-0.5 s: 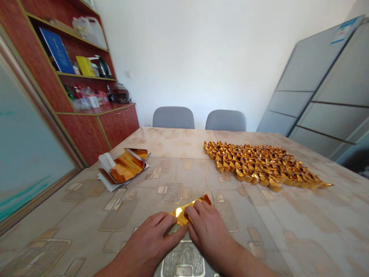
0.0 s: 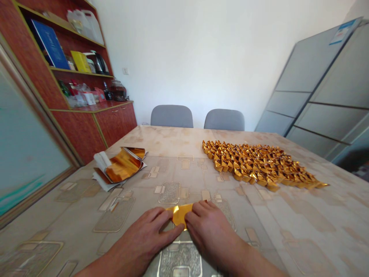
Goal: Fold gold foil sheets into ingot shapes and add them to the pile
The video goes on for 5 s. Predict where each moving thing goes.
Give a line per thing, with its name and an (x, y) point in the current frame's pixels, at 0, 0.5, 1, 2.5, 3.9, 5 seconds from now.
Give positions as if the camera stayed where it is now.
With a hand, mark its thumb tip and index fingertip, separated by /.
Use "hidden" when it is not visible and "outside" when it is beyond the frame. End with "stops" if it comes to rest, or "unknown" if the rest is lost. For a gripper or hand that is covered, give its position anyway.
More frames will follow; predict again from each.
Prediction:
gold foil sheet: (182, 215) (179, 213) (187, 223) (178, 221) (168, 231) (171, 228)
left hand: (166, 236)/(187, 227) (164, 224)/(179, 222) (176, 214)/(180, 215) (177, 247)/(177, 246) (154, 246)/(152, 252) (151, 273)/(167, 251)
right hand: (187, 224)/(186, 227) (182, 218)/(179, 218) (195, 210)/(191, 217) (189, 220)/(183, 223) (174, 229)/(177, 232) (177, 232)/(178, 230)

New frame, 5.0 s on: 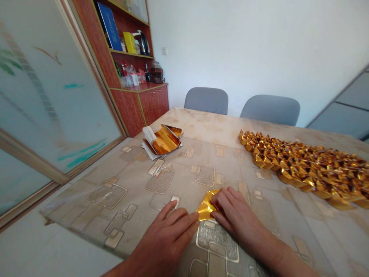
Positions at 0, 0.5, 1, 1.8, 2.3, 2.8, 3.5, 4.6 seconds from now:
gold foil sheet: (207, 206) (206, 207) (213, 204) (210, 203) (211, 204) (219, 196) (221, 208) (220, 204)
left hand: (191, 236)/(205, 225) (204, 247)/(209, 222) (210, 218)/(206, 217) (202, 213)/(202, 206) (202, 212)/(215, 194) (205, 201)/(214, 195) (209, 217)/(220, 214) (209, 216)/(216, 214)
right hand: (212, 211)/(214, 210) (209, 215)/(213, 208) (217, 195)/(215, 199) (220, 197)/(218, 199) (221, 191)/(217, 193) (225, 193)/(226, 199) (228, 214)/(231, 221) (226, 200)/(225, 203)

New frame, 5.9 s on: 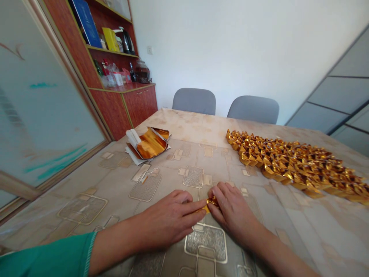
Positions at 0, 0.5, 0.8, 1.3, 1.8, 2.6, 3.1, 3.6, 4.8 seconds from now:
gold foil sheet: (209, 205) (207, 205) (206, 205) (207, 204) (219, 195) (215, 194) (214, 193) (209, 186) (209, 189)
left hand: (194, 227)/(209, 217) (200, 232)/(205, 223) (207, 207)/(203, 199) (207, 206)/(209, 201) (210, 193)/(207, 200) (218, 192)/(212, 195) (216, 191)/(209, 193) (209, 184)/(203, 185) (212, 189)/(204, 187)
right hand: (209, 203)/(210, 202) (210, 204)/(212, 204) (213, 198)/(211, 199) (213, 197)/(214, 202) (226, 182)/(224, 178) (224, 187)/(224, 194) (216, 192)/(218, 198) (222, 185)/(217, 186) (224, 205)/(212, 200)

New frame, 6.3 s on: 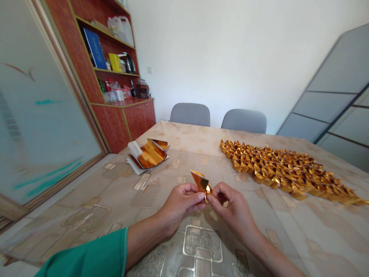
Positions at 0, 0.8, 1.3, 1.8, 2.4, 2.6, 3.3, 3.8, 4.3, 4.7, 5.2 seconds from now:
left hand: (208, 195)/(204, 195) (207, 196)/(207, 191) (207, 192)/(207, 193) (205, 190)/(205, 189) (206, 190)/(207, 190) (206, 192)/(207, 192) (207, 192)/(205, 190) (206, 191)/(205, 189) (206, 192)/(205, 190) (206, 190)/(204, 191) (204, 189)/(198, 185)
right hand: (209, 196)/(213, 204) (206, 196)/(209, 204) (205, 197)/(208, 203) (209, 191)/(210, 195) (205, 194)/(210, 202) stops

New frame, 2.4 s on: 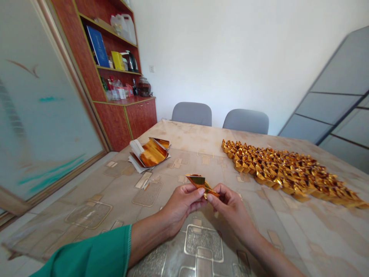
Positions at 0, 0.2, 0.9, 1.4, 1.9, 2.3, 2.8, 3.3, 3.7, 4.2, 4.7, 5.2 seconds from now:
gold foil sheet: (202, 187) (202, 187) (202, 187) (203, 187) (204, 189) (203, 187) (202, 186) (203, 187) (205, 193) (212, 196) (210, 209) (207, 199)
left hand: (208, 190)/(209, 190) (209, 191)/(209, 192) (209, 192)/(207, 190) (208, 191)/(207, 188) (208, 192)/(207, 190) (208, 190)/(206, 190) (207, 189)/(199, 184) (207, 189)/(202, 183) (207, 196)/(202, 187) (207, 190)/(205, 188) (213, 200)/(205, 202) (205, 192)/(202, 190)
right hand: (207, 194)/(212, 202) (205, 196)/(212, 202) (208, 193)/(214, 205) (209, 192)/(213, 201) (211, 190)/(213, 203) (209, 193)/(214, 206) (211, 191)/(213, 203) (204, 199)/(204, 203) (214, 204)/(203, 197) (215, 191)/(214, 195) (215, 189)/(218, 201) (215, 199)/(209, 183)

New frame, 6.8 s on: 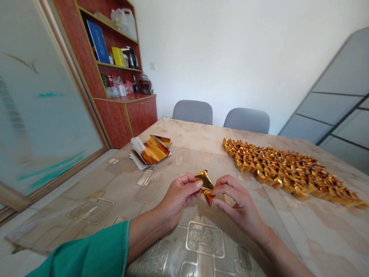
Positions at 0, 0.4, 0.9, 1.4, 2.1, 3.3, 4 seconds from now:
left hand: (206, 184)/(199, 183) (211, 190)/(207, 187) (212, 190)/(208, 188) (214, 192)/(213, 191) (213, 192)/(208, 191) (209, 187)/(204, 186) (210, 186)/(205, 188)
right hand: (214, 198)/(211, 198) (214, 189)/(216, 196) (216, 188)/(220, 197) (214, 188)/(220, 199) (211, 192)/(218, 190) (215, 190)/(215, 196) (215, 188)/(217, 197)

